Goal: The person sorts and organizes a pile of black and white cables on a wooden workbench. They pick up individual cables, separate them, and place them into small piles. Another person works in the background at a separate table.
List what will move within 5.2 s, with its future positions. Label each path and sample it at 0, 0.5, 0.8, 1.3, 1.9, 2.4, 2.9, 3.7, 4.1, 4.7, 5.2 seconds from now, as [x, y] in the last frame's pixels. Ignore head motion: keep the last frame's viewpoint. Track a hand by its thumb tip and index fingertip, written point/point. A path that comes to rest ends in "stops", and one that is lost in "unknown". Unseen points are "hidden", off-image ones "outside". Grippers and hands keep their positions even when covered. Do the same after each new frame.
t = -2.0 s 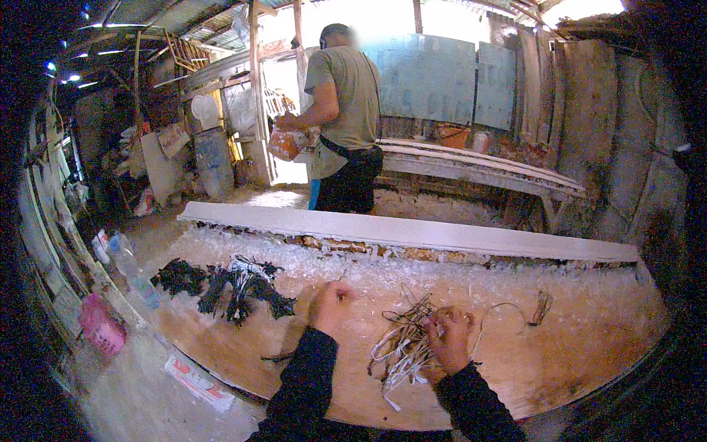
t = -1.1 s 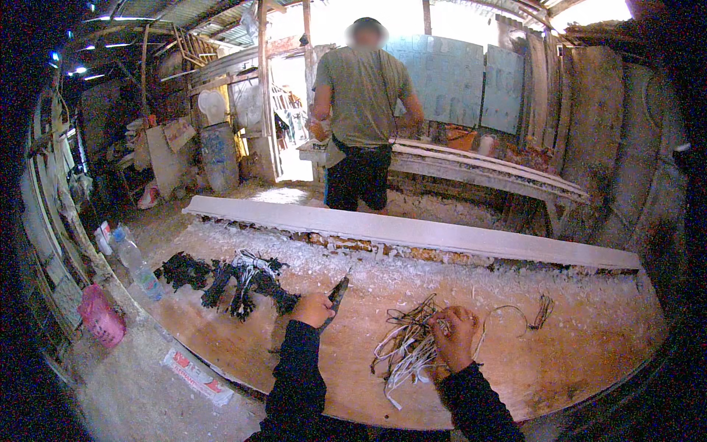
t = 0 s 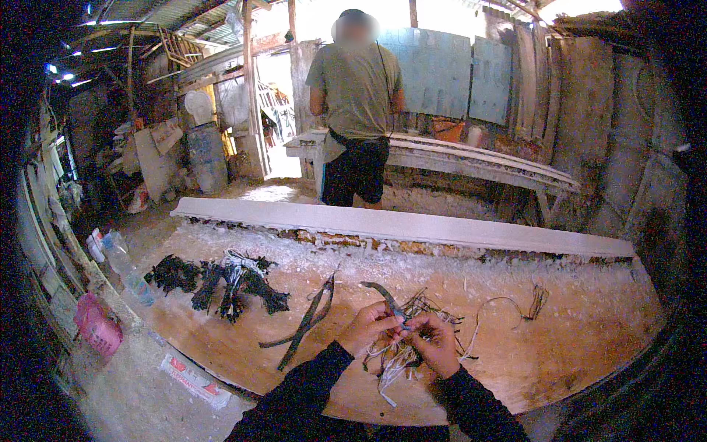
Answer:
wide black plastic strip: [398, 313] [402, 318] [403, 319] [403, 318] [403, 327] [403, 321] [407, 322] [417, 337] [416, 347] [409, 349] [393, 333]
left hand: [399, 319]/[400, 319] [401, 322]/[401, 322] [399, 323]/[402, 320] [398, 322]/[401, 319] [398, 323]/[391, 322] [398, 322]/[401, 317] [406, 325]/[407, 317] [412, 350]/[417, 331] [413, 364]/[424, 346] [417, 342]/[415, 345] [398, 315]/[402, 317]
right hand: [405, 335]/[409, 327] [404, 335]/[411, 326] [406, 332]/[409, 326] [416, 325]/[415, 327] [405, 339]/[412, 336] [404, 338]/[409, 325] [410, 329]/[423, 330] [432, 311]/[437, 313] [441, 306]/[445, 309] [429, 312]/[436, 317] [406, 332]/[409, 330]

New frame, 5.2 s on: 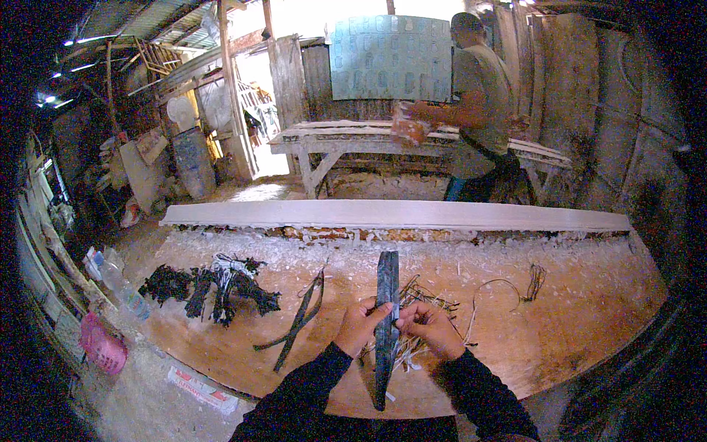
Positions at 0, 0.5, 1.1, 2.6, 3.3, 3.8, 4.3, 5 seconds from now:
wide black plastic strip: [387, 325] [398, 315] [399, 316] [395, 313] [398, 313] [400, 321] [394, 313] [394, 323]
left hand: [390, 306]/[395, 308] [398, 314]/[398, 320] [397, 314]/[392, 325] [392, 310]/[390, 320] [398, 317]/[399, 315] [401, 321]/[405, 313] [397, 316]/[402, 316] [394, 317]/[399, 316]
right hand: [399, 324]/[403, 321] [409, 313]/[411, 315] [408, 320]/[414, 314] stops

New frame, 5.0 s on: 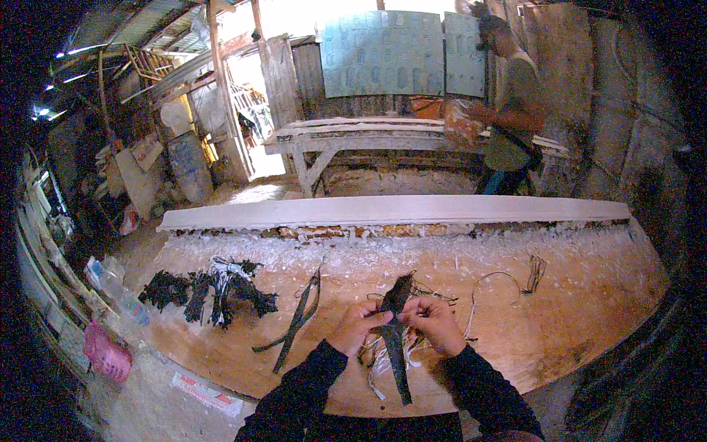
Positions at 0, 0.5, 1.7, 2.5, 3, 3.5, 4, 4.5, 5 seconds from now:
wide black plastic strip: [392, 320] [301, 291] [331, 289] [394, 314] [397, 317] [397, 314] [394, 316] [297, 293] [241, 281]
narrow black plastic strip: hidden [375, 308] [403, 306] [409, 352] stops
left hand: [391, 314]/[396, 313] [278, 268]/[288, 269] [329, 275]/[330, 277] [398, 320]/[397, 314] [395, 317]/[389, 318] [399, 320]/[400, 316] [393, 318]/[396, 317] [276, 272]/[284, 269] [241, 269]/[243, 266]
right hand: [405, 317]/[404, 312] [401, 328]/[399, 316] [410, 312]/[406, 299] [404, 318]/[403, 320] [406, 317]/[410, 322] [406, 316]/[410, 320] [403, 318]/[407, 322] [404, 331]/[408, 330] [406, 330]/[410, 328]

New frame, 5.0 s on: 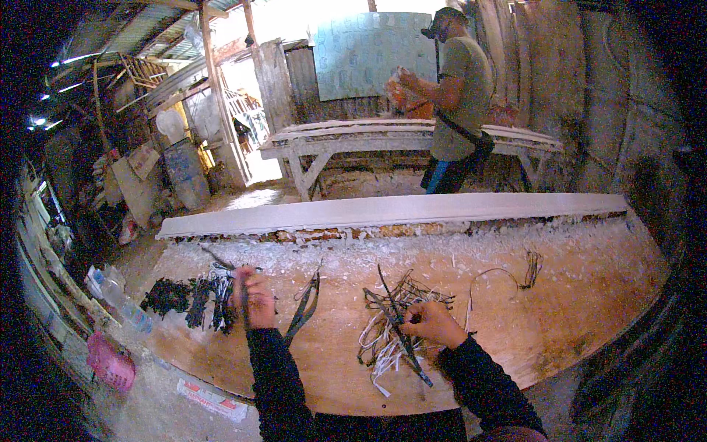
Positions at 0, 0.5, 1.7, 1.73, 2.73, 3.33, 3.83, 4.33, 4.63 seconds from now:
wide black plastic strip: [241, 285] [389, 314] [397, 314] [397, 314] [390, 313] [275, 271] [258, 296] [352, 296] [377, 309]
narrow black plastic strip: [399, 318] [400, 352] stops
thin black plastic strip: hidden hidden hidden hidden hidden [390, 316] [398, 317] [401, 336] [401, 336]
left hand: [240, 274]/[242, 271] [390, 312]/[388, 308] [395, 320]/[393, 321] [395, 320]/[393, 321] [386, 317]/[388, 318] [265, 269]/[271, 271] [239, 273]/[242, 276] [349, 295]/[352, 293] [369, 312]/[372, 310]
right hand: [405, 329]/[408, 327] [396, 318]/[399, 319] [402, 324]/[407, 324] [401, 325]/[407, 325] [402, 318]/[407, 323] [401, 326]/[407, 326] [404, 329]/[410, 330] [407, 307]/[406, 304] [424, 285]/[419, 271]

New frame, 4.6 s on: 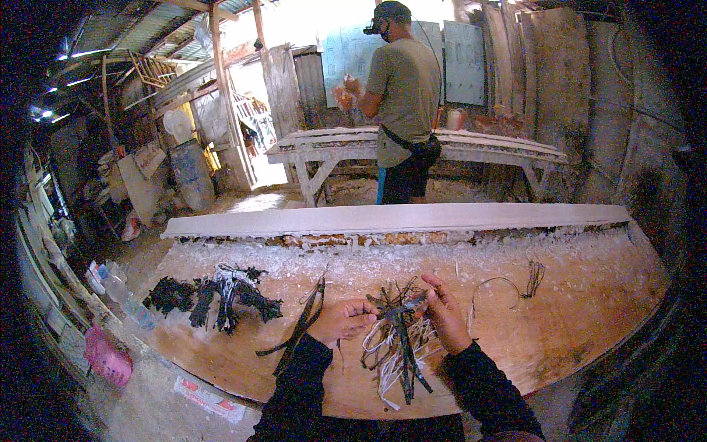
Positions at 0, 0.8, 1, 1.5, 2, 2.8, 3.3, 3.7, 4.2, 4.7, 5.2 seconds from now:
wide black plastic strip: [381, 314] [353, 300] [352, 295] [363, 286] [367, 296] [391, 259] [391, 304] [392, 309] [391, 308] [372, 293] [373, 293]
left hand: [373, 317]/[377, 315] [307, 275]/[313, 273] [308, 275]/[315, 274] [334, 286]/[337, 285] [356, 301]/[356, 295] [383, 310]/[379, 312] [396, 316]/[394, 315] [397, 318]/[395, 313] [399, 320]/[400, 318] [388, 307]/[391, 311] [388, 307]/[390, 311]
right hand: [428, 292]/[424, 278] [404, 327]/[399, 326] [412, 322]/[408, 321] [455, 289]/[449, 287] [461, 283]/[454, 282] [418, 304]/[416, 305] [404, 318]/[406, 316] [403, 320]/[406, 318] [404, 320]/[407, 320] [407, 315]/[407, 313] [407, 328]/[397, 316]

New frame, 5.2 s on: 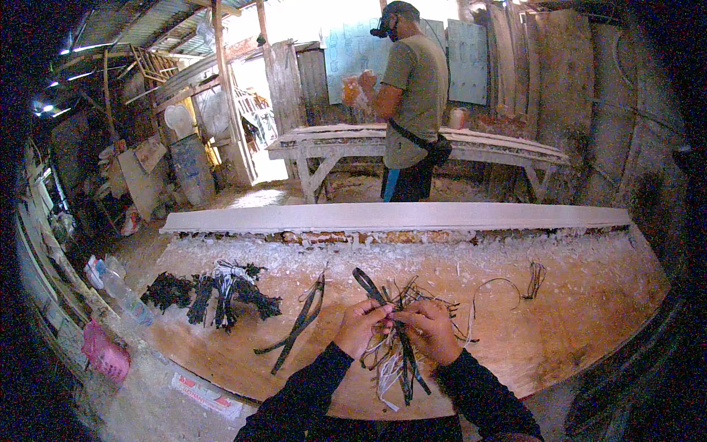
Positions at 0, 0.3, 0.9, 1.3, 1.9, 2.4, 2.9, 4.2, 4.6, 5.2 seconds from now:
wide black plastic strip: [373, 292] [373, 296] [370, 295] [370, 295] [390, 294] [401, 293] [413, 296] [399, 314] stops
left hand: [388, 307]/[390, 310] [391, 310]/[393, 312] [389, 310]/[391, 311] [389, 311]/[391, 311] [390, 316]/[385, 312] [390, 316]/[384, 312] [390, 315]/[391, 313] [397, 325]/[389, 303] stops

